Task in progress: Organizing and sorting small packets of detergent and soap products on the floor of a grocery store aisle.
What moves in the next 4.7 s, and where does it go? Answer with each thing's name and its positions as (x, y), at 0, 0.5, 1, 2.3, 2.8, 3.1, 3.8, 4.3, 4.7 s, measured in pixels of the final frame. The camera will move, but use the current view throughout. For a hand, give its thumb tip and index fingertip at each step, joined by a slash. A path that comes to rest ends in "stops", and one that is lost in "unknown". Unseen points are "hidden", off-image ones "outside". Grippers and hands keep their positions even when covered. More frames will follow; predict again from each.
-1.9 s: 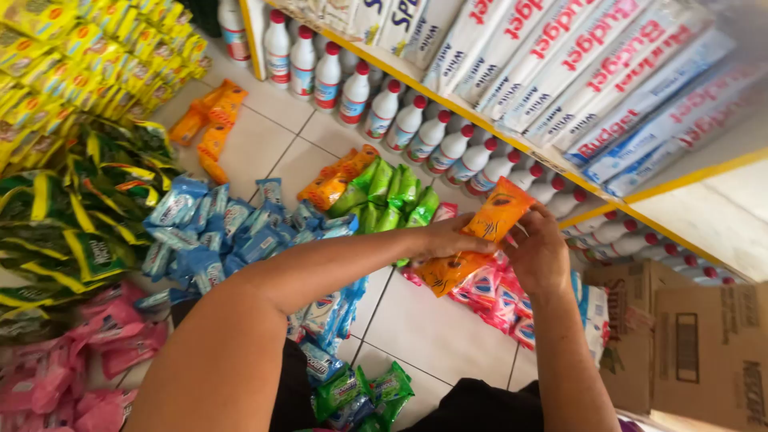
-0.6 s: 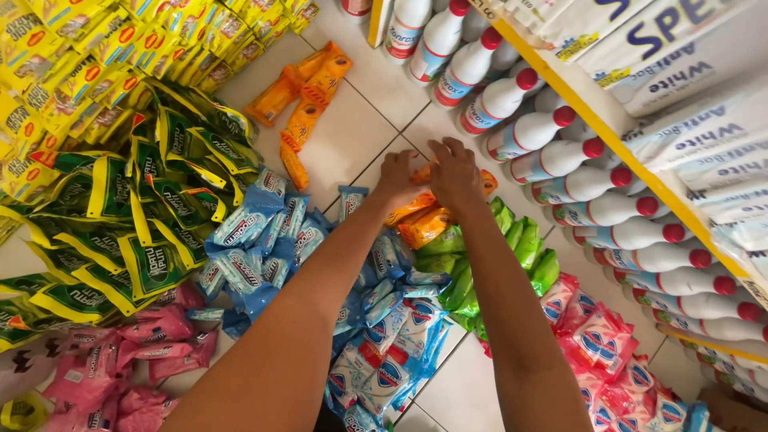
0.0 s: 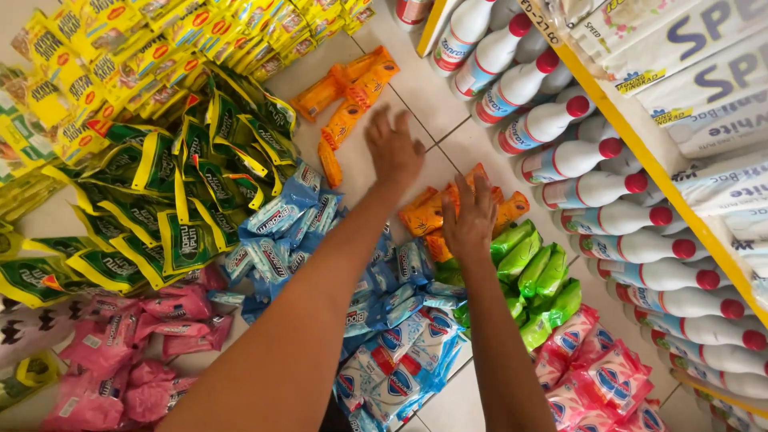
orange papaya soap packet strip: (347, 106) (361, 104) (465, 135) hidden outside outside (701, 410) (548, 213) (490, 210)
left hand: (418, 142)/(405, 113) (370, 145)/(352, 133) (500, 111)/(493, 80) unknown
right hand: (446, 199)/(460, 177) (509, 411)/(512, 378) outside outside outside outside outside/(705, 407) (573, 234)/(549, 217) (491, 233)/(487, 234)

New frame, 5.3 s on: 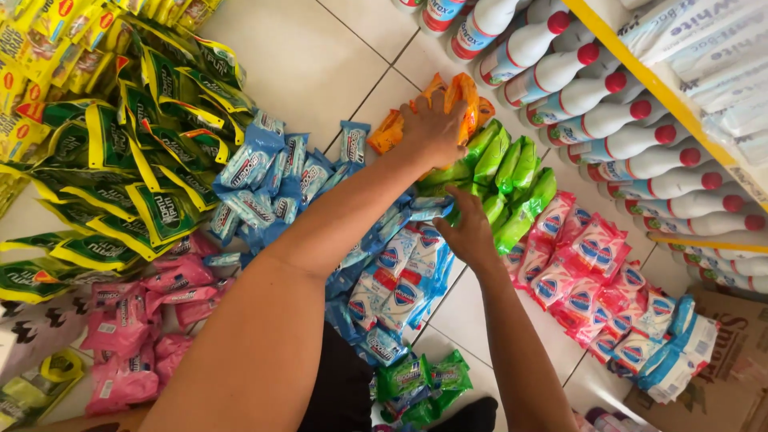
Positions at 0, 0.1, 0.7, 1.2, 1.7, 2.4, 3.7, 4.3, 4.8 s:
orange papaya soap packet strip: (454, 108) (454, 108) (460, 130) stops
white and blue Safeguard soap strip: (412, 278) (412, 278) (412, 278) (430, 295) (450, 297) (462, 298) (638, 348) (704, 373) (699, 370)
left hand: (463, 154)/(460, 102) (463, 156)/(469, 105) (483, 263)/(480, 242) (463, 276)/(482, 258) (457, 259)/(475, 245) (459, 293)/(484, 263) (595, 377)/(600, 346) (660, 421)/(673, 383) (611, 400)/(622, 391)
right hand: (437, 220)/(450, 187) (433, 230)/(448, 189) (421, 273)/(472, 266) (439, 291)/(449, 284) (460, 299)/(451, 279) (479, 307)/(474, 277) (675, 351)/(661, 333) (718, 384)/(751, 393) (715, 379)/(749, 392)

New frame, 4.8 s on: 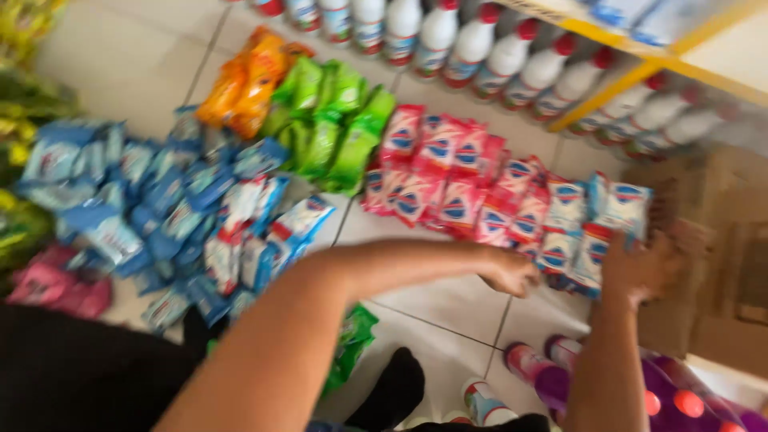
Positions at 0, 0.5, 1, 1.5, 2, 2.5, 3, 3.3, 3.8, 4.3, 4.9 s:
white and blue Safeguard soap strip: (610, 234) (622, 224) stops
white and blue Safeguard soap strip: (292, 234) (292, 234) (299, 225) (305, 223) (324, 235) (390, 199) (434, 149) (427, 157) (386, 199) (413, 217) (640, 218)
left hand: (521, 295)/(536, 284) (312, 207)/(309, 200) (294, 226)/(289, 218) (295, 233)/(302, 204) (318, 235)/(329, 207) (344, 202)/(353, 181) (362, 201)/(374, 207) (360, 150)/(399, 181) (385, 235)/(404, 185) (409, 246)/(409, 184) (630, 248)/(623, 182)
right hand: (620, 235)/(660, 235) (435, 230)/(431, 211) (300, 225)/(321, 229) (311, 227)/(321, 230) (346, 229)/(348, 226) (410, 196)/(404, 182) (464, 159)/(467, 130) (458, 174)/(462, 138) (414, 202)/(420, 187) (423, 208)/(430, 194) (651, 214)/(643, 195)

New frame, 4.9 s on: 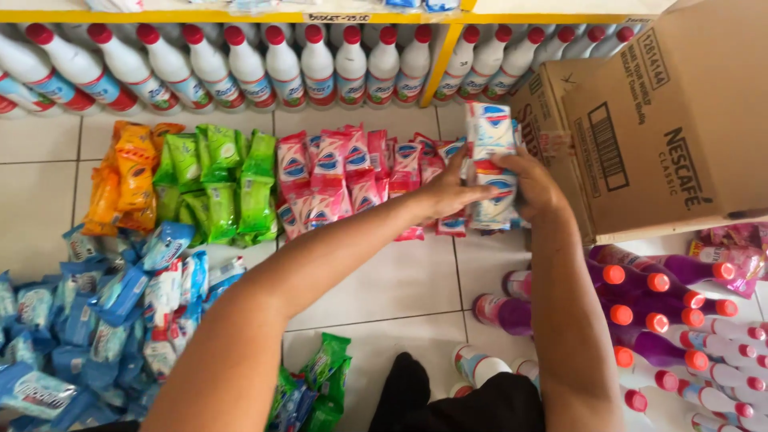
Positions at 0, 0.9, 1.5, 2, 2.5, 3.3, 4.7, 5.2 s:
white and blue Safeguard soap strip: (492, 166) (530, 168) (541, 181) stops
white and blue Safeguard soap strip: (164, 312) (164, 312) (164, 312) (164, 312) (173, 346) (211, 321) (299, 257) (375, 205)
left hand: (495, 192)/(473, 141) (514, 198)/(513, 180) (296, 247)/(299, 235) (174, 303)/(180, 294) (127, 303)/(135, 290) (174, 268)/(180, 270) (286, 269)/(278, 242) (340, 206)/(383, 220)
right hand: (497, 159)/(488, 146) (528, 176)/(536, 162) (365, 251)/(359, 228) (235, 343)/(234, 327) (169, 342)/(196, 340) (200, 312)/(198, 308) (301, 272)/(312, 229) (400, 214)/(399, 192)

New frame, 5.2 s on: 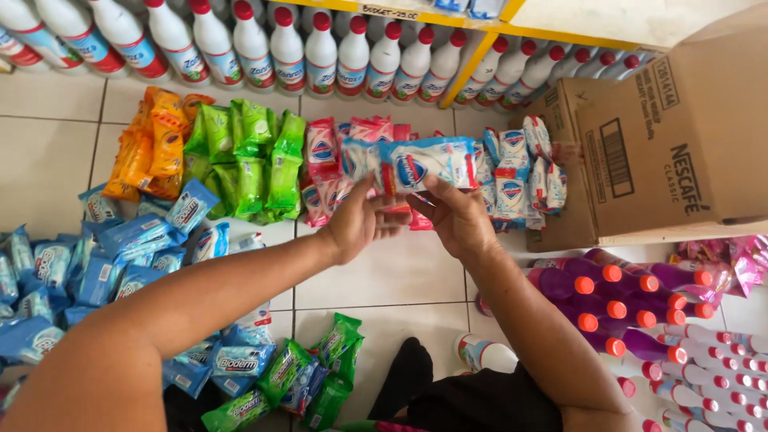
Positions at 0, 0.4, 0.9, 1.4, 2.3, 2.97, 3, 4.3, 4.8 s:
white and blue Safeguard soap strip: (414, 166) (461, 130) (496, 164) (487, 168) stops
white and blue Safeguard soap strip: (211, 248) (211, 248) (211, 248) (211, 248) (211, 248) (211, 248) (211, 248) (189, 301) (196, 269)
left hand: (366, 173)/(403, 192) (456, 118)/(447, 114) (502, 173)/(487, 149) (482, 183)/(464, 134) (488, 178)/(486, 139) (308, 218)/(308, 207) (295, 224)/(292, 213) (200, 285)/(190, 247) (190, 270)/(185, 225)
right hand: (433, 178)/(430, 159) (508, 172)/(508, 162) (519, 193)/(521, 197) (481, 205)/(507, 182) (469, 207)/(502, 173) (402, 217)/(405, 196) (390, 223)/(390, 204) (232, 337)/(238, 321) (203, 291)/(218, 280)

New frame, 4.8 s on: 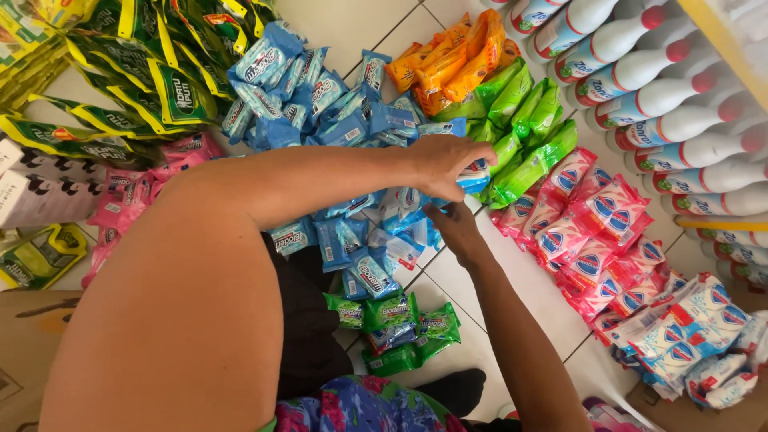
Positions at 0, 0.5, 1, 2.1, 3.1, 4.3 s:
white and blue Safeguard soap strip: (442, 190) (544, 185) (716, 277) (702, 258) (767, 291) (760, 297)
left hand: (458, 195)/(489, 162) (593, 185)/(656, 94) outside outside outside (724, 264)/(744, 232)
right hand: (426, 207)/(431, 205) (517, 221)/(501, 189) (671, 294)/(691, 252) (677, 286)/(709, 250) (754, 288)/outside outside

